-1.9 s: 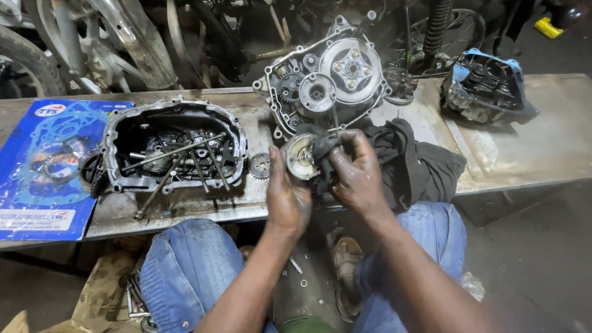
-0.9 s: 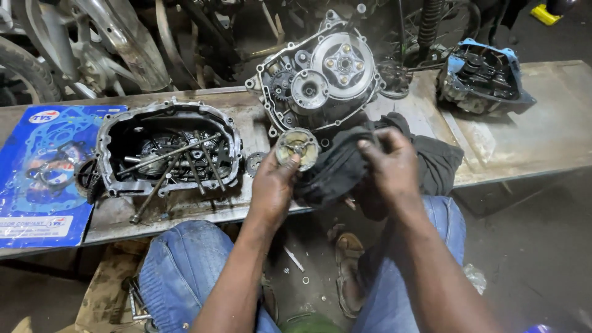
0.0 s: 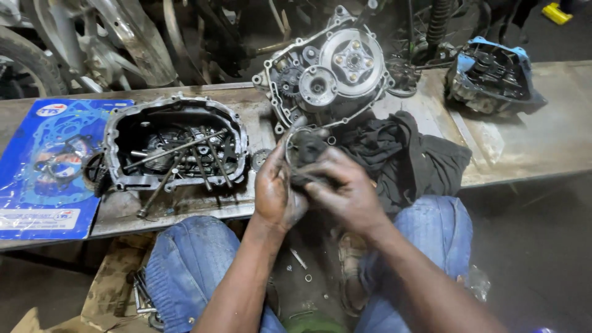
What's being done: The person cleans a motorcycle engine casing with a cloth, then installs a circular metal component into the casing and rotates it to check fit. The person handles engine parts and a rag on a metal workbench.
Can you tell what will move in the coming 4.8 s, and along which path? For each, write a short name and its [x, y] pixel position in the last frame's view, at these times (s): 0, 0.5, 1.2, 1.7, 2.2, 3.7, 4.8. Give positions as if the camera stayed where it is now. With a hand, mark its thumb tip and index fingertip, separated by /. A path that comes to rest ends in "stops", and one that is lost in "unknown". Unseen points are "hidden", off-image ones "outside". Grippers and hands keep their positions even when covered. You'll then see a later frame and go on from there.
round metal cover: [303, 148] [293, 144] [287, 146] [280, 146] [244, 138] [322, 81] [318, 82]
dark grey rag: [398, 159] [401, 160] [406, 162] [386, 167] [425, 132] [422, 125] [422, 125]
thin metal tool: [313, 179] [297, 191] [327, 149] hidden hidden hidden hidden
left hand: [283, 143]/[302, 118] [271, 138]/[296, 124] [263, 135]/[288, 115] [255, 137]/[281, 118] [222, 131]/[239, 113] [348, 97]/[314, 36] [312, 103]/[295, 44]
right hand: [304, 187]/[297, 172] [308, 201]/[296, 183] [344, 164]/[339, 153] [373, 148]/[367, 131] [564, 70]/[566, 47] [357, 124]/[369, 107] [308, 108]/[330, 71]

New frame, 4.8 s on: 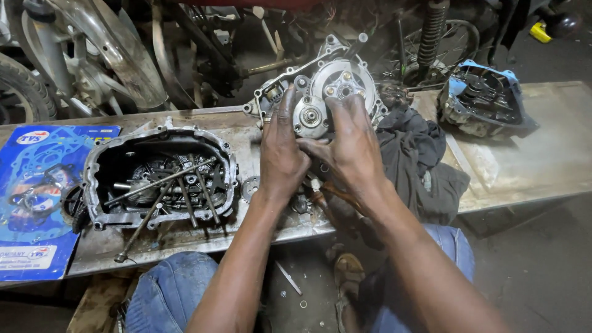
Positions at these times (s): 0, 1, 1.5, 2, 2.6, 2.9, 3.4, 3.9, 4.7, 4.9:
left hand: [305, 135]/[286, 81] [295, 146]/[283, 86] [293, 140]/[271, 81] [292, 137]/[271, 86] [292, 119]/[279, 89] [287, 134]/[280, 91] [290, 138]/[282, 92] [287, 133]/[282, 90] [283, 118]/[282, 89] [283, 118]/[284, 89]
right hand: [301, 143]/[322, 105] [302, 140]/[319, 106] [307, 142]/[319, 104] [307, 140]/[315, 103] [306, 142]/[317, 102] [306, 142]/[315, 103] [309, 143]/[317, 102] [308, 139]/[315, 116] [298, 136]/[312, 89] [306, 141]/[308, 94]

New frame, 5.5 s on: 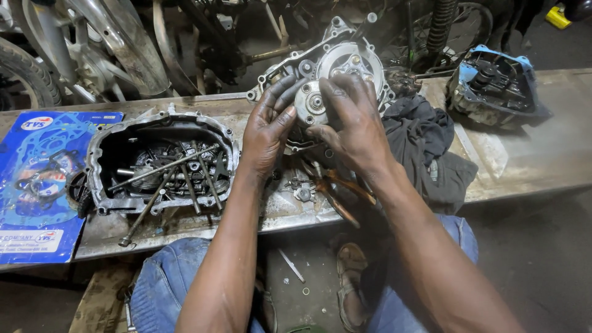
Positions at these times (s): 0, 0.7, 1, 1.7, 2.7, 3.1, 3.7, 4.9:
left hand: [296, 109]/[291, 74] [300, 109]/[292, 74] [297, 101]/[293, 81] [328, 122]/[308, 90] [313, 93]/[309, 97] [297, 163]/[287, 165] [281, 176]/[285, 178] [312, 127]/[312, 119]
right hand: [310, 127]/[319, 85] [309, 130]/[322, 86] [338, 110]/[365, 83] [332, 95]/[375, 90] [329, 211]/[339, 179] [340, 191]/[346, 170] [320, 186]/[326, 170] [298, 178]/[300, 173]

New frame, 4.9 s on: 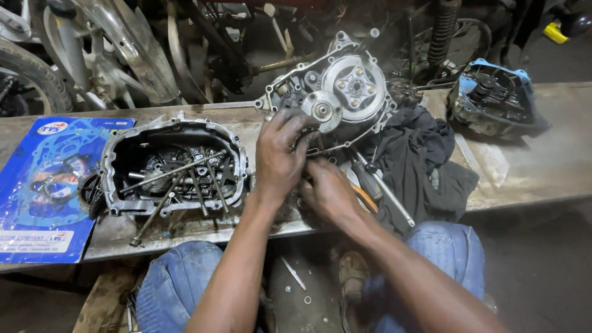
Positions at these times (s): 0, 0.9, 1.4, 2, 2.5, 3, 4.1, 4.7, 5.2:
right hand: [302, 183]/[305, 179] [347, 117]/[342, 107] [334, 111]/[334, 107] [341, 112]/[335, 107] [338, 114]/[340, 110] [338, 113]/[339, 109] [337, 112]/[339, 110] [343, 110]/[340, 111] [338, 112]/[345, 108]

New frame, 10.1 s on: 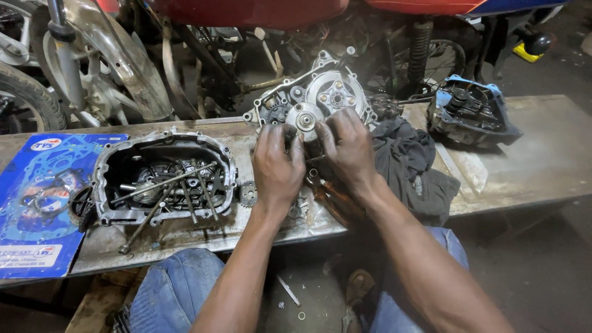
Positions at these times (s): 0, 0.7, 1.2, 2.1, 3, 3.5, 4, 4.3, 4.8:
left hand: [300, 136]/[294, 134] [301, 134]/[291, 135] [298, 137]/[298, 135] [305, 136]/[292, 135] [296, 139]/[295, 136] [294, 104]/[295, 103] [301, 108]/[301, 101] stops
right hand: [317, 124]/[326, 129] [318, 125]/[324, 122] [318, 125]/[324, 121] [320, 127]/[319, 123] [319, 128]/[323, 116] [320, 126]/[322, 119] stops

